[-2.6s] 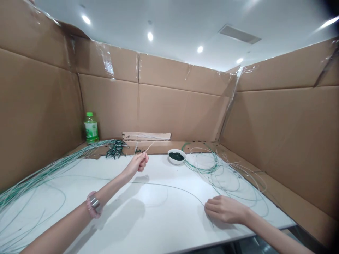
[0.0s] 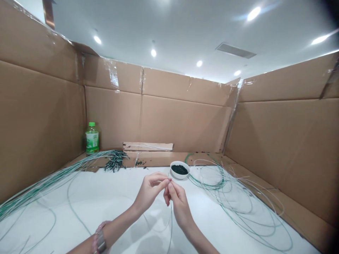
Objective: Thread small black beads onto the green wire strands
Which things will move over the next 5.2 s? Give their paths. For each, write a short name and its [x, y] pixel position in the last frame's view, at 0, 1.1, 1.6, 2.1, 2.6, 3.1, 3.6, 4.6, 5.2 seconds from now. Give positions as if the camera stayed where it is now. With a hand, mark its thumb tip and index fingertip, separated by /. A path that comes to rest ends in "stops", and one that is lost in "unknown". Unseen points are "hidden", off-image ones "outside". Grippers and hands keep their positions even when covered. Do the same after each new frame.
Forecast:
green wire strand: [172, 229] [149, 239] outside outside outside outside outside outside outside
pinch of small black beads: hidden hidden hidden [179, 164] [167, 181] [167, 183] [166, 181] [163, 181] [167, 187]
left hand: [170, 180]/[171, 185] [141, 188]/[138, 194] [141, 190]/[139, 195] [140, 191]/[138, 195] [136, 190]/[134, 194] [137, 191]/[135, 194] [138, 192]/[136, 197] stops
right hand: [169, 182]/[167, 199] [177, 173]/[178, 171] [176, 172]/[177, 170] [176, 164]/[177, 162] [164, 181]/[166, 182] [165, 180]/[167, 182] [168, 185]/[165, 182] [164, 182]/[160, 174] [177, 163]/[178, 163]

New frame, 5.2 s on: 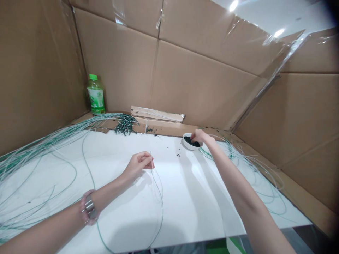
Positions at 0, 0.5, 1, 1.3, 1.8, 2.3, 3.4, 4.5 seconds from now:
green wire strand: [149, 247] [155, 239] [147, 248] outside outside outside outside outside
pinch of small black beads: hidden hidden [182, 141] [178, 149] stops
right hand: [189, 135]/[189, 135] [184, 142]/[185, 140] [181, 143]/[182, 143] [176, 149]/[178, 151] [177, 150]/[178, 151] [177, 150]/[178, 150] [177, 150]/[179, 151] [178, 150]/[180, 152]

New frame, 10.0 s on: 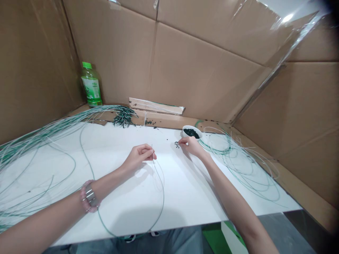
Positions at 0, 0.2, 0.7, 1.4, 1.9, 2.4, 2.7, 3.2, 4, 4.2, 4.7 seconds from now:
green wire strand: [130, 238] [130, 238] [130, 239] [130, 237] [129, 239] [131, 236] [132, 242] [151, 194] [160, 197] [163, 210] [158, 222]
small black bead: hidden hidden hidden hidden hidden hidden hidden hidden [171, 138] [170, 148] [168, 157]
left hand: [156, 151]/[153, 154] [156, 151]/[154, 154] [156, 151]/[153, 154] [156, 151]/[153, 155] [157, 151]/[154, 155] [157, 151]/[156, 154] [161, 154]/[161, 157] [162, 143]/[163, 143] [172, 140]/[171, 142] [170, 149]/[168, 151] [167, 156]/[167, 160]
right hand: [183, 144]/[178, 145] [183, 144]/[178, 144] [188, 133]/[188, 131] [186, 130]/[187, 128] [179, 141]/[181, 142] [175, 138]/[172, 135] [155, 152]/[154, 155] [191, 136]/[189, 138] [188, 141]/[187, 144] [178, 149]/[177, 153] [171, 158]/[172, 163]

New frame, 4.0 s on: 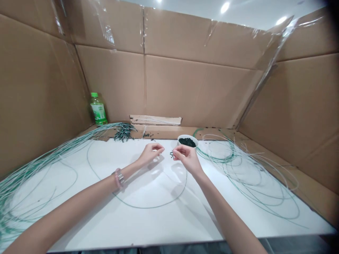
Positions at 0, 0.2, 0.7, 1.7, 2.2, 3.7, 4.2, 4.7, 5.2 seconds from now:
green wire strand: [143, 207] [144, 221] [135, 233] [135, 234] [135, 235] [134, 235] [134, 235] [134, 235] [133, 239]
small black bead: [164, 149] [158, 159] [154, 167] stops
left hand: [164, 150]/[164, 152] [158, 159]/[158, 162] [153, 166]/[154, 170] [153, 167]/[155, 169] [153, 167]/[155, 169] [154, 168]/[155, 172] stops
right hand: [172, 150]/[174, 154] [161, 159]/[163, 163] [156, 168]/[157, 172] [156, 169]/[156, 174] [156, 170]/[156, 174] [156, 171]/[155, 175] [156, 171]/[156, 174] [156, 169]/[155, 172] [153, 166]/[155, 172]

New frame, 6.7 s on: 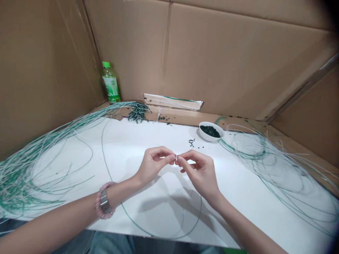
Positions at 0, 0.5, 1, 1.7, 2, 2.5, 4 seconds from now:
green wire strand: [156, 237] [157, 230] [157, 229] [156, 227] [156, 228] [156, 202] [157, 223]
left hand: [176, 156]/[176, 160] [175, 159]/[176, 161] [175, 159]/[176, 163] [177, 154]/[178, 160] [179, 156]/[177, 160] [185, 142]/[187, 139] [183, 155]/[179, 154]
right hand: [178, 158]/[176, 163] [181, 160]/[177, 163] [178, 162]/[176, 165] [179, 157]/[178, 162] [179, 157]/[178, 162] [213, 137]/[211, 141] [184, 156]/[186, 160]

